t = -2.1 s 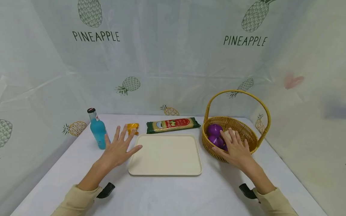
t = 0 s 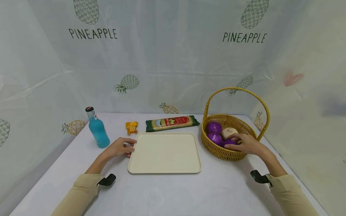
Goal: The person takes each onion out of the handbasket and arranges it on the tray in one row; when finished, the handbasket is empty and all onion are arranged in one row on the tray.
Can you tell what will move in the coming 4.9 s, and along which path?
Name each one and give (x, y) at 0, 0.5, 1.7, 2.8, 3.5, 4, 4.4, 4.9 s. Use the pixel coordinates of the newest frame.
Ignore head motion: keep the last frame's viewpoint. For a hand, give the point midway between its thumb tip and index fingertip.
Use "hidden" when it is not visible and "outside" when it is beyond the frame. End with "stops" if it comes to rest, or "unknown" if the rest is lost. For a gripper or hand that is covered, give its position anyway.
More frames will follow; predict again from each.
purple onion: (230, 144) (227, 139) (161, 135) (143, 135) stops
right hand: (230, 145) (227, 137) (158, 134) (139, 135) (172, 131) (209, 131) (216, 136) (217, 140)

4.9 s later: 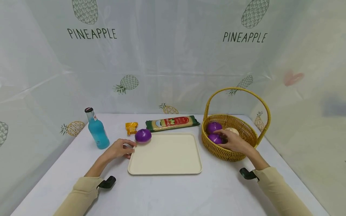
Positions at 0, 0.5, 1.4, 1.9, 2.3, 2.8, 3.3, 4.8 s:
purple onion: (215, 140) (216, 140) (218, 134) (201, 129) (182, 133) (164, 137) (159, 136) (160, 137)
right hand: (218, 141) (218, 141) (219, 134) (202, 130) (182, 134) (163, 138) (158, 137) (220, 133)

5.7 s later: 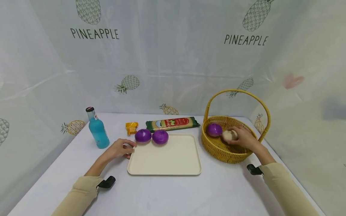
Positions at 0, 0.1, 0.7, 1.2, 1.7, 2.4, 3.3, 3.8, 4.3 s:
white and purple onion: (230, 136) (230, 136) (230, 137) (225, 130) (203, 129) (177, 135) (176, 138) stops
right hand: (230, 137) (230, 137) (232, 137) (227, 131) (204, 130) (177, 136) (175, 138) (183, 133) (207, 130)

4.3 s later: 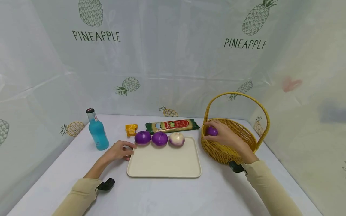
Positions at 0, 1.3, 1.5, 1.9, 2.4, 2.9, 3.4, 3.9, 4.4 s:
purple onion: (212, 131) (213, 132) (213, 132) (213, 132) (214, 130) (214, 127) (203, 130) (194, 133) (192, 136)
right hand: (207, 132) (215, 129) (214, 131) (214, 131) (216, 129) (215, 127) (204, 131) (195, 134) (191, 137)

